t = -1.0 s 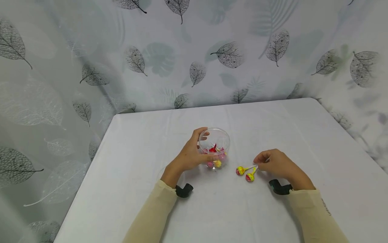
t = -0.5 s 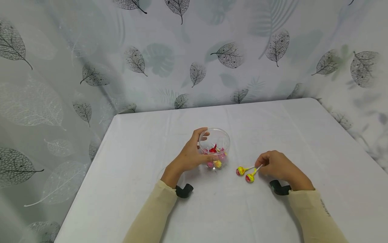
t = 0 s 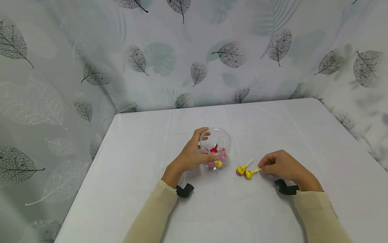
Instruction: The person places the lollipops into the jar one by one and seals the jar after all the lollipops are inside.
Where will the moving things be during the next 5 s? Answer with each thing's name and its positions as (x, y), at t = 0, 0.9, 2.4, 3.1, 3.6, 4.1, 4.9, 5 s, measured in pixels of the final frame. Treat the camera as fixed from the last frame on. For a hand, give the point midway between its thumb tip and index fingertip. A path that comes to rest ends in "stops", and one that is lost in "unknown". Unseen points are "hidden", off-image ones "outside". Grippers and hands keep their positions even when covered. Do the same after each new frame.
yellow lollipop: (250, 173) (252, 173) (253, 156) (249, 146) (245, 140) (237, 137) (222, 140) (221, 140)
right hand: (262, 170) (261, 169) (264, 153) (262, 144) (258, 137) (250, 133) (234, 136) (232, 137)

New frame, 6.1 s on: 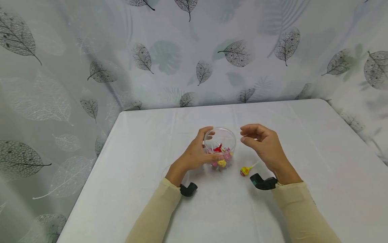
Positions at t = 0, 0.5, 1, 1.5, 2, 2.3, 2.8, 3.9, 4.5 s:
yellow lollipop: (246, 171) (246, 171) (246, 171) (246, 172) (245, 169) (247, 168) (247, 164) (250, 157) (251, 153)
right hand: (243, 135) (254, 145) (256, 159) (254, 170) (255, 167) (256, 165) (257, 160) (260, 153) (261, 150)

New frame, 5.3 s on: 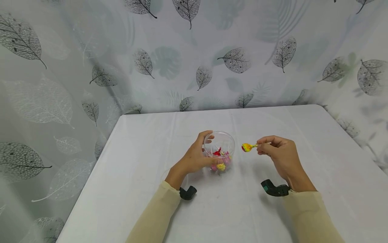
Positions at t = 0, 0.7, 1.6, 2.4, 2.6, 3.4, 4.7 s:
yellow lollipop: (248, 147) (230, 139) (220, 163) (220, 163) (220, 163) (220, 163) hidden
clear plastic jar lid: hidden hidden hidden (178, 179) (180, 177) (191, 164) (222, 144)
left hand: (219, 145) (219, 145) (209, 154) (185, 178) (186, 174) (195, 159) (223, 146)
right hand: (258, 144) (242, 136) (238, 130) (238, 131) (237, 131) (235, 137) (235, 139)

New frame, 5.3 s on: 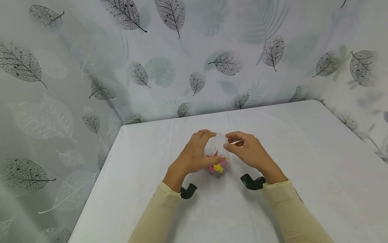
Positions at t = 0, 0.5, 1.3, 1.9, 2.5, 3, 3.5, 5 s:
left hand: (220, 147) (220, 146) (211, 146) (211, 149) stops
right hand: (227, 141) (225, 141) (211, 150) (209, 151) (208, 150) (210, 152) stops

